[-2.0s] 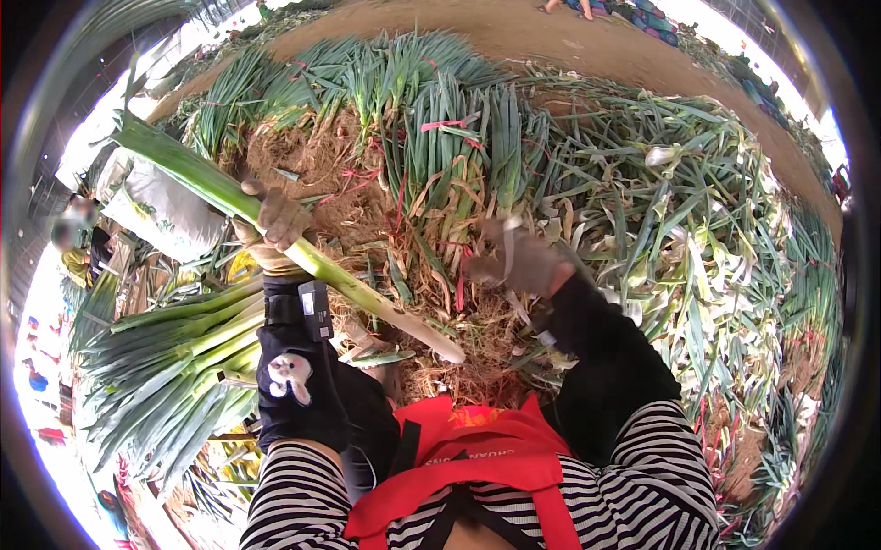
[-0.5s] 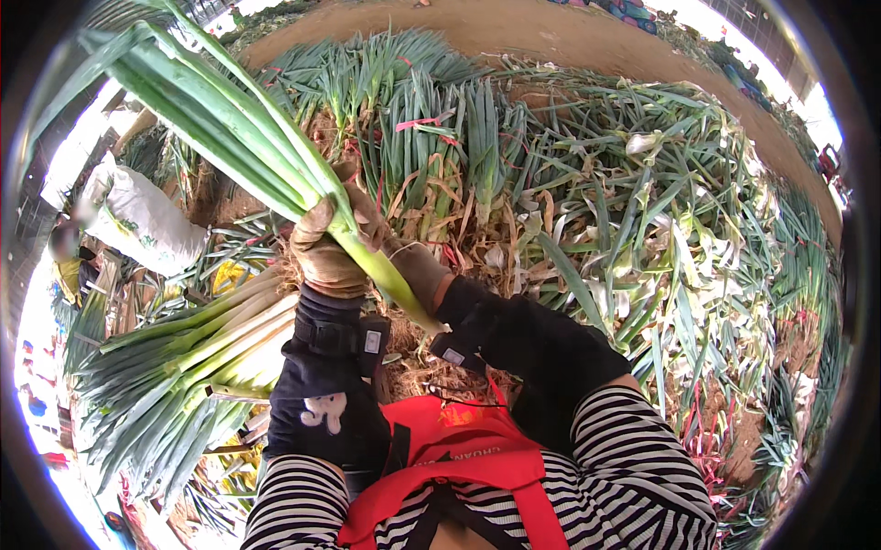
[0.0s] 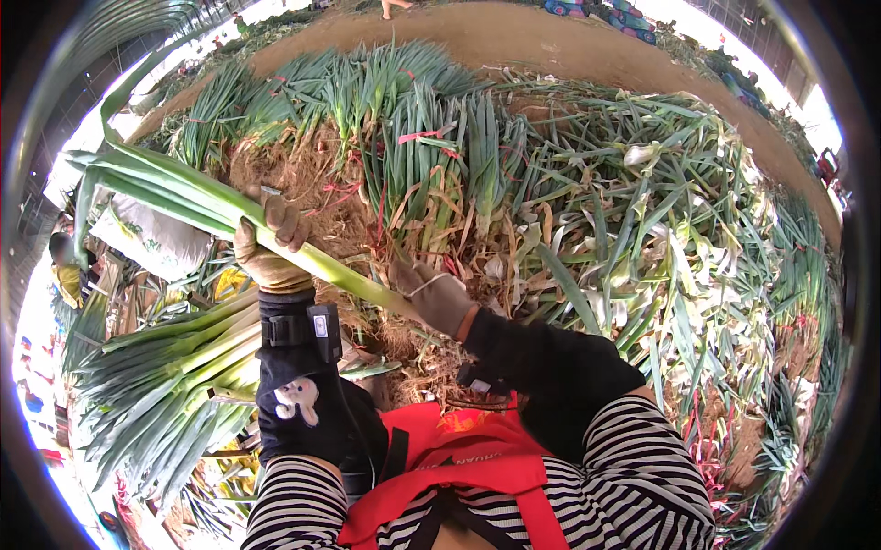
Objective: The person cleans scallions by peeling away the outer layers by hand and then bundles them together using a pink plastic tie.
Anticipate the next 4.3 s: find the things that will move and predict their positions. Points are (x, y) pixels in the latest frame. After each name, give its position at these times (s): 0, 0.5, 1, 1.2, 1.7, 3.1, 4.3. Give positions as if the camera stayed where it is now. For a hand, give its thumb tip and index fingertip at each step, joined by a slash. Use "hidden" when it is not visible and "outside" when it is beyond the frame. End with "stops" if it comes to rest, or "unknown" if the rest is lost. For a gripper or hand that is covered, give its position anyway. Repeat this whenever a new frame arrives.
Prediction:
large scallion with long white stem: (268, 236) (247, 261) (246, 260) (235, 260) (155, 290) (126, 332) (147, 332)
left hand: (240, 224)/(255, 191) (213, 253)/(225, 213) (198, 235)/(212, 213) (216, 226)/(228, 227) (187, 267)/(222, 217) (55, 375)/(59, 367) (198, 351)/(192, 346)
right hand: (410, 295)/(394, 264) (374, 283)/(380, 286) (411, 280)/(407, 260) (413, 303)/(406, 287) (452, 310)/(447, 286) (279, 295)/(275, 283) (302, 296)/(304, 288)

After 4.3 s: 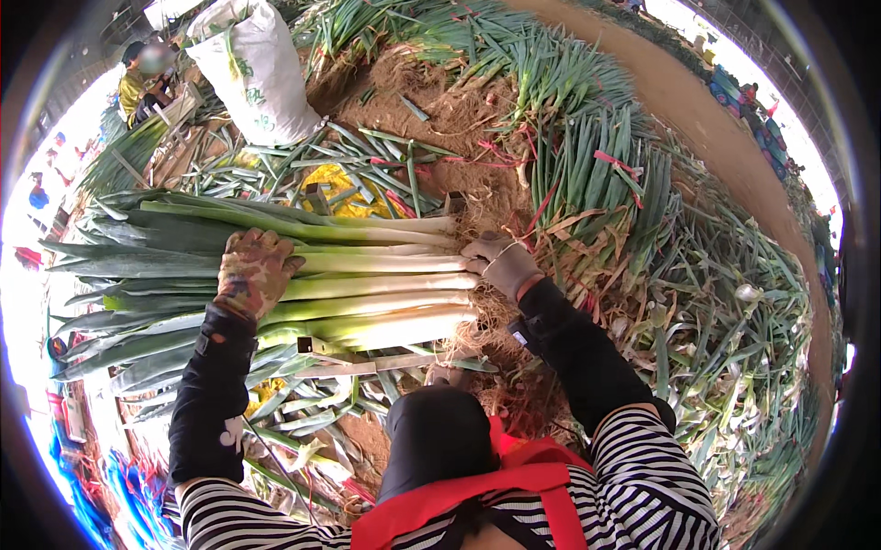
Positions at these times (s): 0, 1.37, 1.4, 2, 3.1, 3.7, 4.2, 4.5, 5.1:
large scallion with long white stem: (296, 258) (361, 355) stops
large scallion with spreading leaves: (682, 292) (682, 292) (682, 292) (682, 292) (692, 286) (703, 281) (692, 290) (692, 293) (694, 310)
left hand: (299, 266)/(287, 253) (301, 237)/(296, 209) (313, 236)/(309, 206) (597, 421)/(603, 402) (593, 367)/(593, 346) (666, 245)/(658, 230) (661, 273)/(649, 249) (655, 256)/(658, 252) (657, 225)/(679, 212)
right hand: (466, 266)/(469, 256) (530, 378)/(536, 372) (538, 387)/(546, 382) (612, 333)/(614, 333) (649, 318)/(641, 317) (617, 392)/(609, 361) (661, 310)/(648, 298) (660, 309)/(649, 303) (632, 343)/(626, 321)

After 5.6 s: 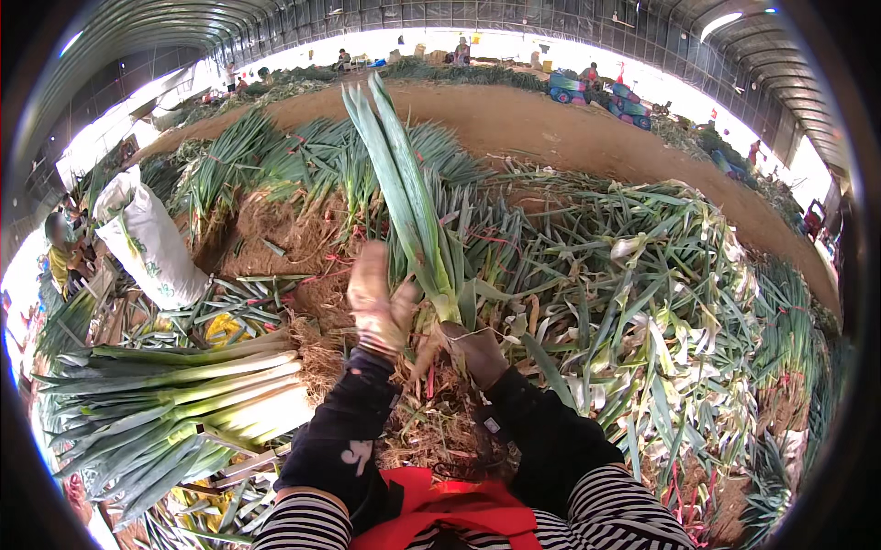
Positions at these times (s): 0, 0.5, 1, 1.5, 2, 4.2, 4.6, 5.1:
large scallion with spreading leaves: (434, 275) (423, 290) (404, 294) (402, 300) (396, 282) (339, 263) (371, 269) (379, 273)
left hand: (417, 282)/(380, 241) (433, 294)/(416, 245) (398, 280)/(404, 276) (407, 293)/(413, 286) (390, 276)/(407, 275) (328, 255)/(338, 250) (377, 269)/(370, 251) (381, 269)/(377, 258)
right hand: (447, 326)/(440, 319) (444, 350)/(444, 332) (428, 350)/(433, 334) (427, 326)/(426, 314) (461, 314)/(446, 312) (424, 415)/(424, 396) (417, 343)/(438, 315) (419, 340)/(434, 330)

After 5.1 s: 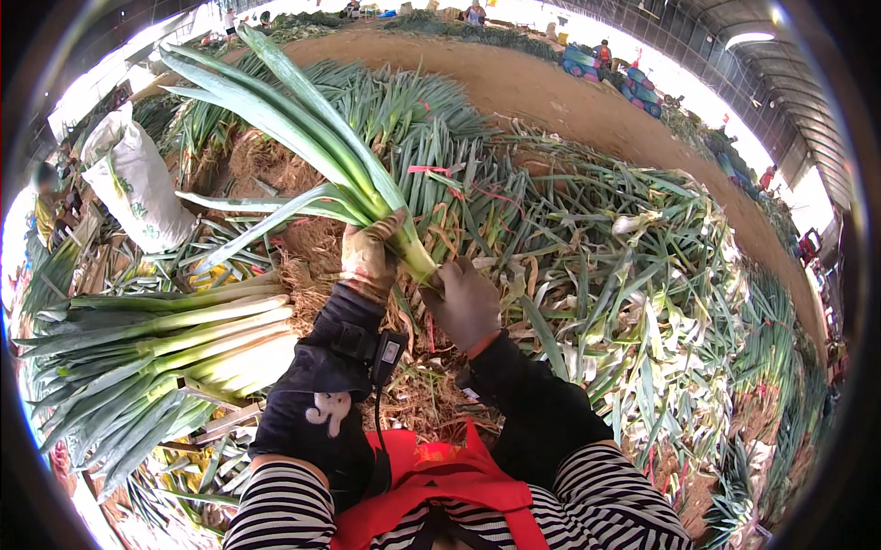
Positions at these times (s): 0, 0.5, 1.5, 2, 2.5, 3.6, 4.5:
large scallion with spreading leaves: (385, 217) (366, 216) (348, 228) (343, 228) (340, 221) (331, 215) (353, 205)
peeled outer scallion layer: (435, 282) (413, 303) (513, 368) (625, 331) hidden hidden hidden
left hand: (392, 212)/(387, 199) (377, 207)/(371, 207) (339, 206)/(345, 208) (333, 208)/(337, 207) (329, 192)/(341, 195) (319, 193)/(326, 195) (347, 181)/(352, 180)
right hand: (426, 292)/(443, 283) (424, 327)/(424, 322) (521, 445)/(525, 434) (628, 334)/(643, 322) (517, 388)/(511, 380) (471, 350)/(481, 339) (517, 389)/(525, 383)

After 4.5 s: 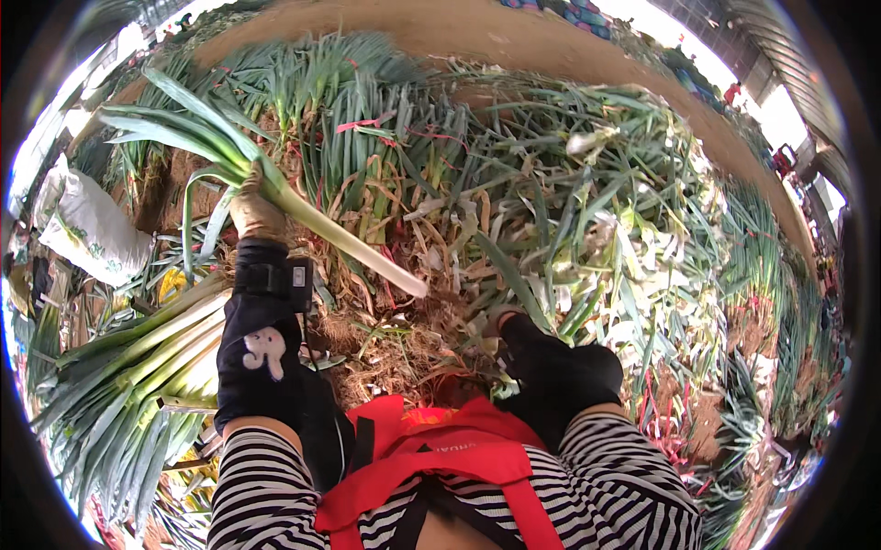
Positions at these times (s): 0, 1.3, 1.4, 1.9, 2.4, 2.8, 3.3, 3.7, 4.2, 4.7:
large scallion with spreading leaves: (268, 183) (327, 198) (316, 175) hidden outside outside outside hidden hidden hidden
left hand: (256, 161)/(263, 158) (349, 176)/(338, 170) (321, 155)/(311, 145) unknown
right hand: (491, 332)/(499, 324) (424, 421)/(399, 415) (430, 409)/(402, 403) (322, 349)/(324, 358) (364, 372)/(336, 363) (359, 386)/(326, 385) (368, 374)/(339, 370) (372, 377)/(360, 365) (371, 383)/(386, 381) (396, 368)/(414, 365)

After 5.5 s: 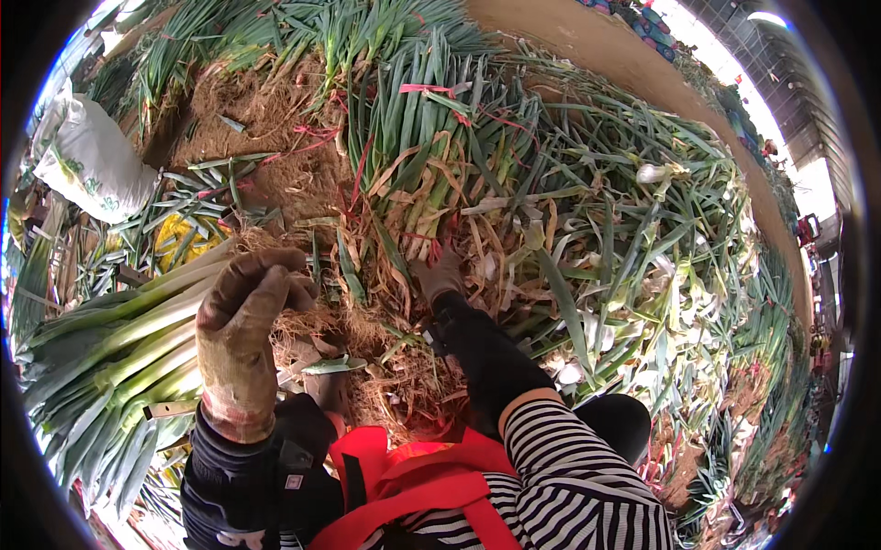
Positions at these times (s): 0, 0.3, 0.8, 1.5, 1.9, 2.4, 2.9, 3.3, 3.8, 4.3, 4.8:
pink plastic tie: (429, 89) (429, 89) (429, 89) (429, 89) (429, 89) (429, 89) (429, 89) (429, 89) (397, 186) (372, 164) (340, 162)
long pink plastic tie: (435, 252) (435, 256) (434, 280) (347, 216) (347, 216) (466, 273) (410, 203) stops
left hand: (276, 274)/(294, 260) (301, 281)/(317, 271) (286, 267)/(303, 254) (234, 314)/(245, 295) (234, 307)/(248, 291) (234, 314)/(256, 289) (233, 335)/(257, 321) (252, 277)/(262, 283) (277, 261)/(282, 266) (293, 285)/(298, 260) (247, 266)/(263, 279)
right hand: (412, 265)/(446, 248) (437, 251)/(448, 251) (429, 318)/(449, 309) (341, 277)/(345, 245) (371, 341)/(377, 337) (553, 236)/(546, 223) (534, 174)/(546, 162) (453, 138)/(463, 125) (406, 252)/(399, 250) (391, 183)/(387, 165) (349, 179)/(354, 169)

